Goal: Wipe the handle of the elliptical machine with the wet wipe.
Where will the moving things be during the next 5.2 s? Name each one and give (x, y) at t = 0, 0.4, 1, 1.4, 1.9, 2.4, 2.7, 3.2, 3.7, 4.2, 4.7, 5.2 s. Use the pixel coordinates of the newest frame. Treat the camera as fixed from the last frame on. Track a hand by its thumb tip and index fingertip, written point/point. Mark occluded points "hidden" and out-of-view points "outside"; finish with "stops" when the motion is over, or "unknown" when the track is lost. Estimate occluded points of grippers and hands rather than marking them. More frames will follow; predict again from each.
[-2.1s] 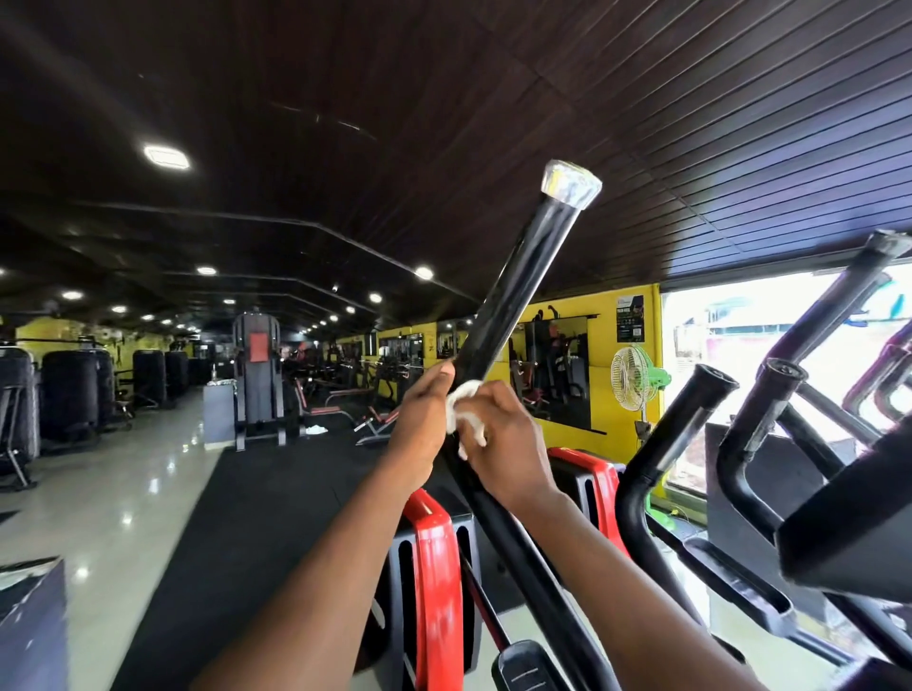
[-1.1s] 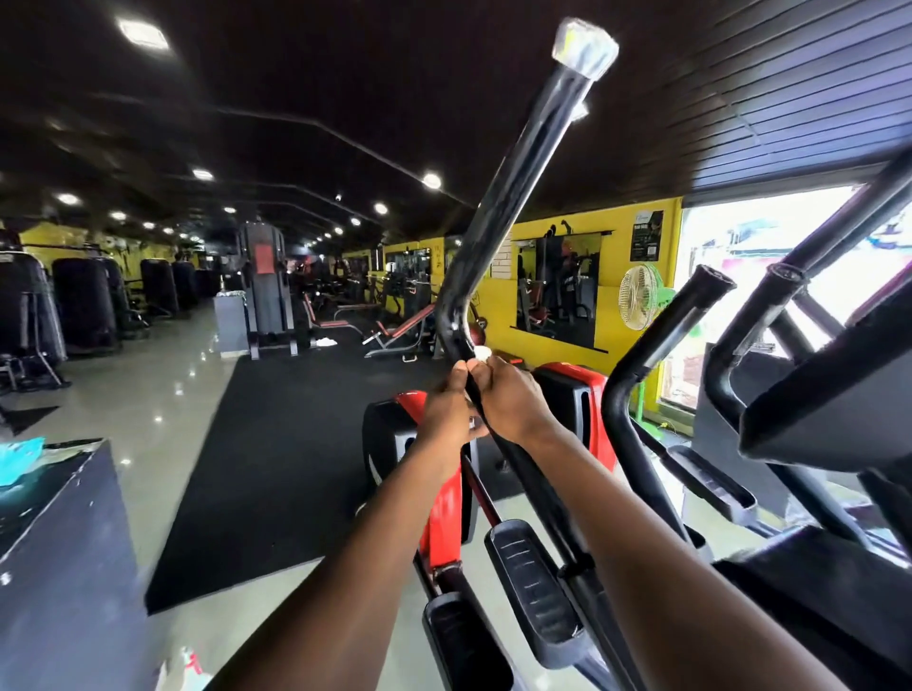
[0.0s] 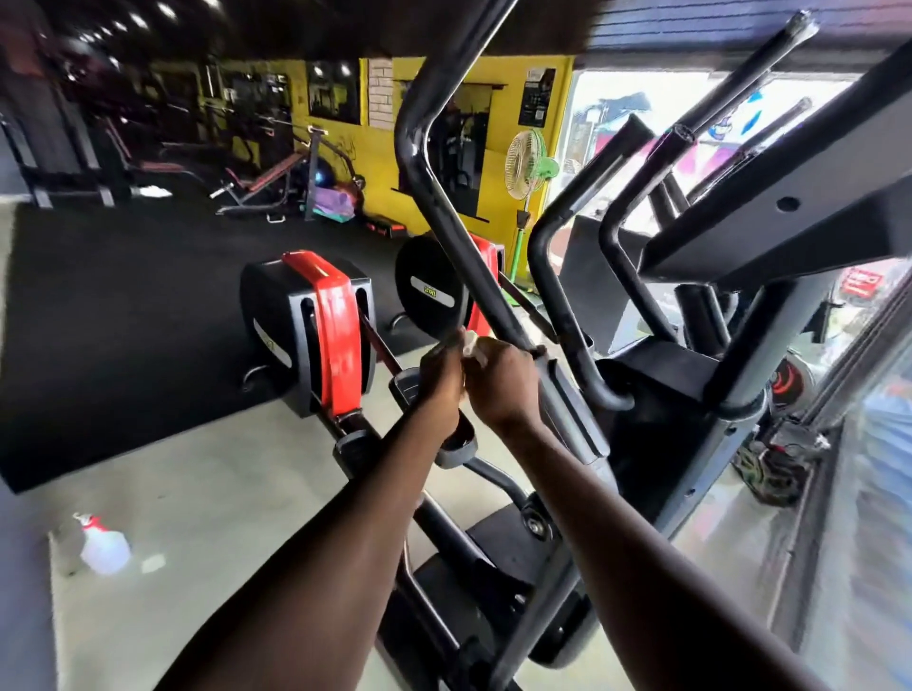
white wet wipe: (469, 342) (404, 330) (253, 293) (203, 254) (184, 223) (141, 194) (140, 188) (161, 167) (216, 168) (289, 171) (350, 183) (412, 194)
left hand: (463, 336)/(477, 347) (394, 318)/(395, 327) (250, 291)/(243, 291) (188, 233)/(196, 246) (168, 217)/(171, 217) (136, 188)/(137, 191) (132, 181)/(132, 181) (164, 165)/(168, 167) (220, 162)/(220, 164) (288, 172)/(288, 172) (355, 181)/(355, 179) (410, 193)/(418, 198)
right hand: (475, 355)/(473, 362) (391, 330)/(385, 335) (264, 294)/(253, 290) (224, 252)/(210, 251) (186, 207)/(185, 214) (142, 184)/(144, 190) (141, 184)/(147, 187) (163, 165)/(162, 163) (218, 166)/(219, 168) (291, 174)/(288, 174) (353, 184)/(349, 176) (412, 187)/(412, 192)

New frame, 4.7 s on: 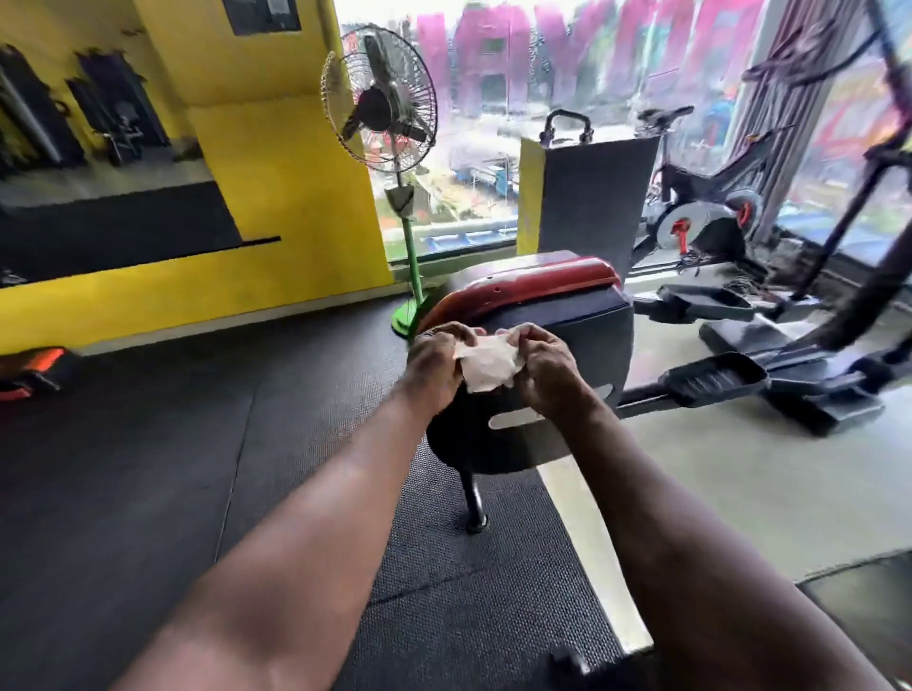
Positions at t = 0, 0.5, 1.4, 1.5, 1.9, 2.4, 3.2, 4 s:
white wet wipe: (489, 362) (663, 254) outside outside outside outside outside outside
left hand: (468, 343)/(485, 336) (667, 253)/(668, 253) outside outside outside outside outside outside
right hand: (515, 358)/(512, 345) (684, 234)/(674, 248) outside outside outside outside outside outside

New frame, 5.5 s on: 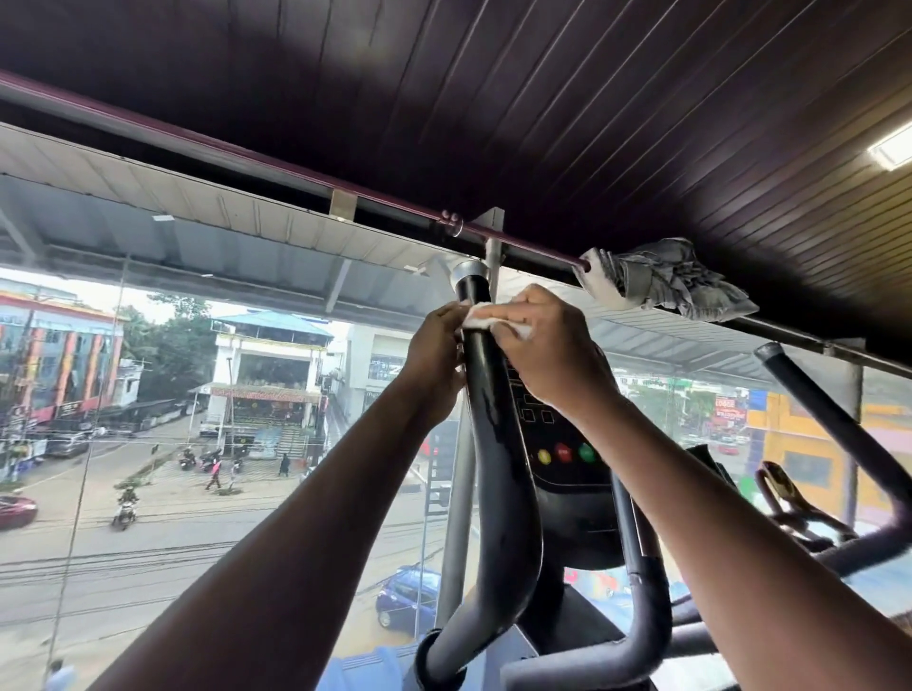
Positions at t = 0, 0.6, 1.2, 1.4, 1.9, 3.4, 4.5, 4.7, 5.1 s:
white wet wipe: (487, 321) (492, 381) (518, 472) (513, 434) (516, 520) (517, 614) (471, 657) (464, 656) (463, 679)
left hand: (472, 317)/(485, 312) (469, 349)/(485, 344) (482, 407)/(492, 385) (475, 436)/(502, 429) (486, 489)/(516, 512) (491, 576)/(514, 557) (498, 610)/(503, 600) (496, 608)/(500, 597) (481, 655)/(466, 625)
right hand: (496, 324)/(478, 312) (497, 379)/(470, 381) (523, 474)/(490, 457) (535, 452)/(518, 406) (526, 559)/(509, 506) (522, 606)/(513, 574) (477, 670)/(473, 619) (469, 675)/(465, 633) outside/(447, 673)

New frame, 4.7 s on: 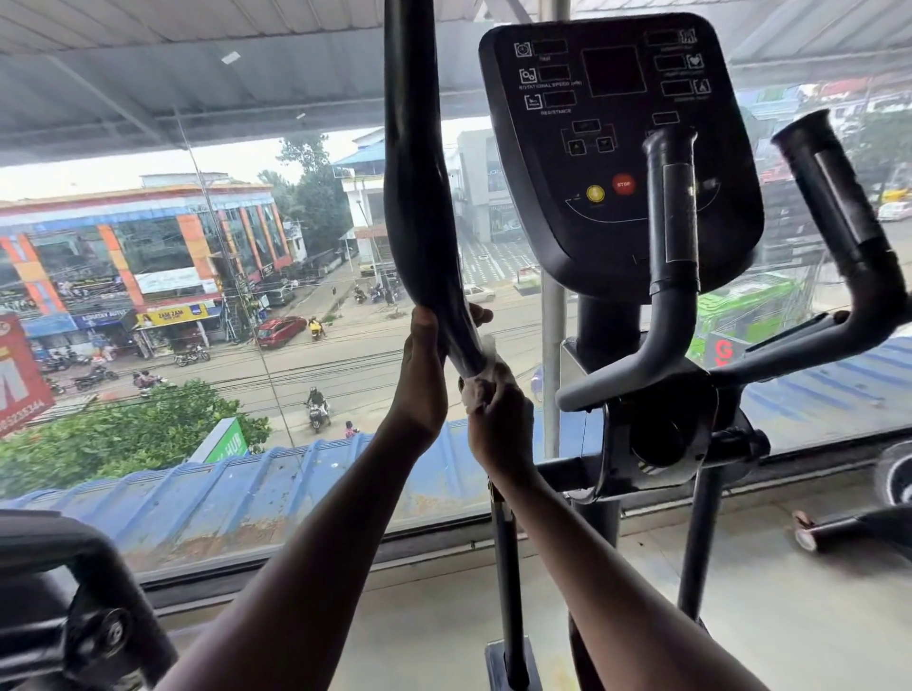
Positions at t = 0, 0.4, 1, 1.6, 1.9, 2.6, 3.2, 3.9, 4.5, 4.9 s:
white wet wipe: (482, 370) (485, 388) (447, 384) (453, 371) hidden hidden hidden hidden (402, 279) (394, 139)
left hand: (429, 302)/(485, 314) (469, 358)/(467, 343) (448, 403)/(456, 390) (448, 366)/(469, 359) (464, 382)/(459, 357) (440, 356)/(443, 360) (423, 324)/(430, 341) (396, 291)/(402, 297) (334, 251)/(387, 249) (402, 197)/(434, 204)
right hand: (482, 381)/(486, 356) (475, 398)/(475, 385) (450, 363)/(464, 346) (423, 341)/(464, 335) (423, 342)/(466, 333) (433, 345)/(450, 347) (428, 339)/(446, 336) (427, 261)/(437, 273) (427, 276)/(417, 276) (398, 137)/(396, 110)

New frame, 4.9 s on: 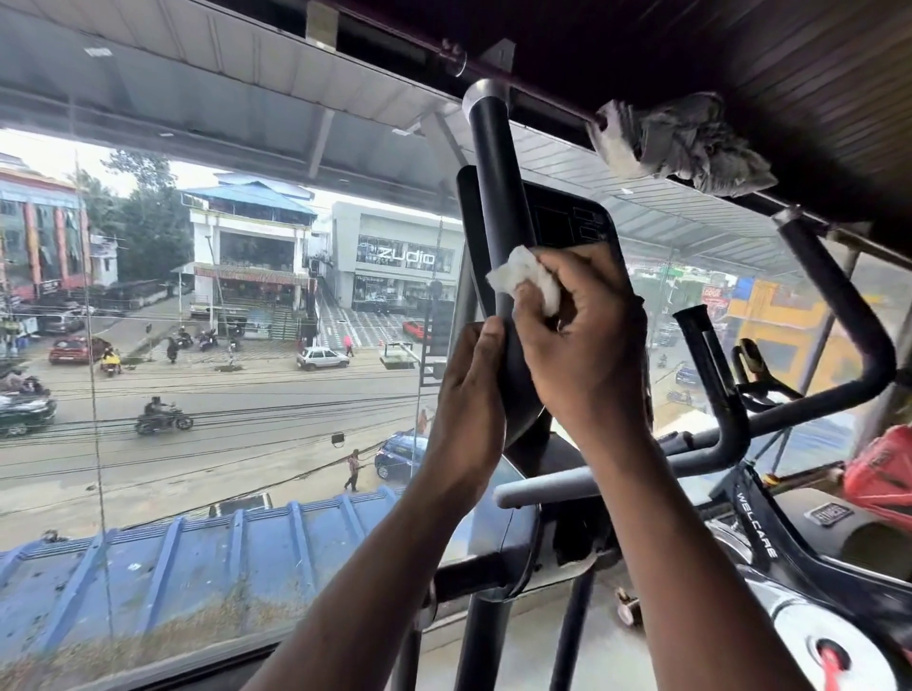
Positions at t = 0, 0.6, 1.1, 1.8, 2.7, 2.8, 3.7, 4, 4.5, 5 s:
white wet wipe: (523, 279) (513, 349) (376, 433) (363, 407) (443, 419) (469, 439) (461, 441) (508, 409) (522, 380) (534, 364)
left hand: (503, 322)/(532, 334) (504, 356)/(512, 359) (364, 412)/(380, 420) (355, 403)/(356, 398) (449, 413)/(438, 406) (464, 428)/(452, 429) (520, 389)/(511, 459) (514, 363)/(510, 436) (528, 327)/(508, 383) (540, 299)/(538, 337)
right hand: (534, 281)/(527, 257) (521, 345)/(518, 333) (383, 434)/(379, 434) (379, 399)/(369, 397) (448, 418)/(460, 408) (472, 426)/(484, 428) (453, 435)/(471, 442) (498, 391)/(503, 409) (506, 377)/(537, 370) (505, 389)/(539, 374)

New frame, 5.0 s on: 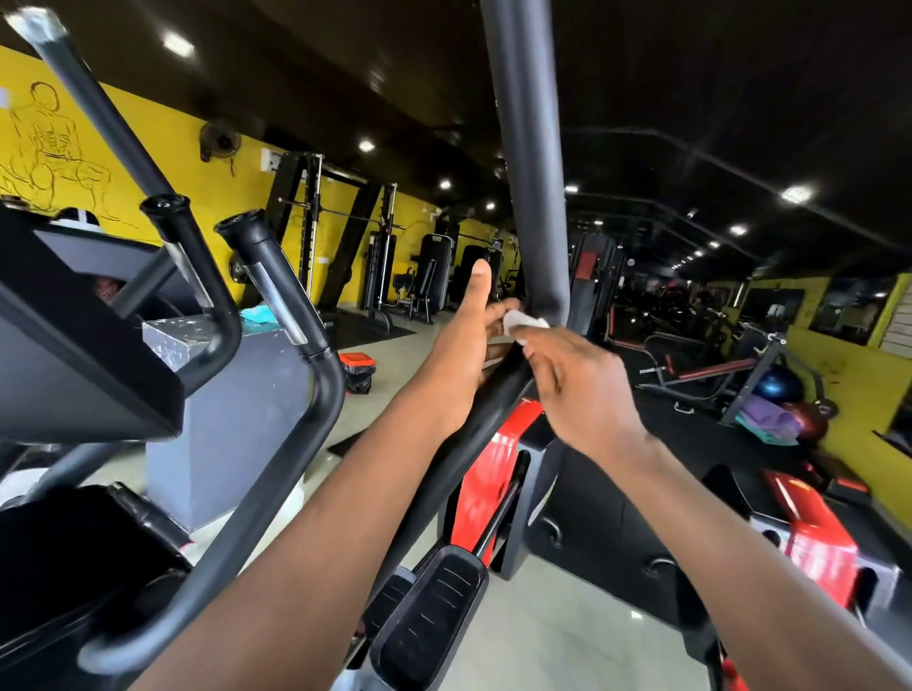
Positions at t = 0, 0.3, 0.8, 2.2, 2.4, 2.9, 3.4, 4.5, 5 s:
white wet wipe: (522, 322) (541, 277) (526, 266) (495, 26) (512, 178) (508, 55) hidden (565, 194) (576, 193)
left hand: (481, 265)/(533, 300) (487, 245)/(545, 285) (479, 185)/(540, 223) (439, 37)/(522, 75) (424, 10)/(508, 42) outside outside (478, 51)/(535, 43) (491, 128)/(528, 142)
right hand: (538, 348)/(513, 328) (559, 307)/(528, 285) (548, 280)/(525, 268) (549, 21)/outside (538, 173)/(501, 171) (528, 28)/(505, 21) outside (526, 218)/(544, 175) (589, 182)/(567, 223)

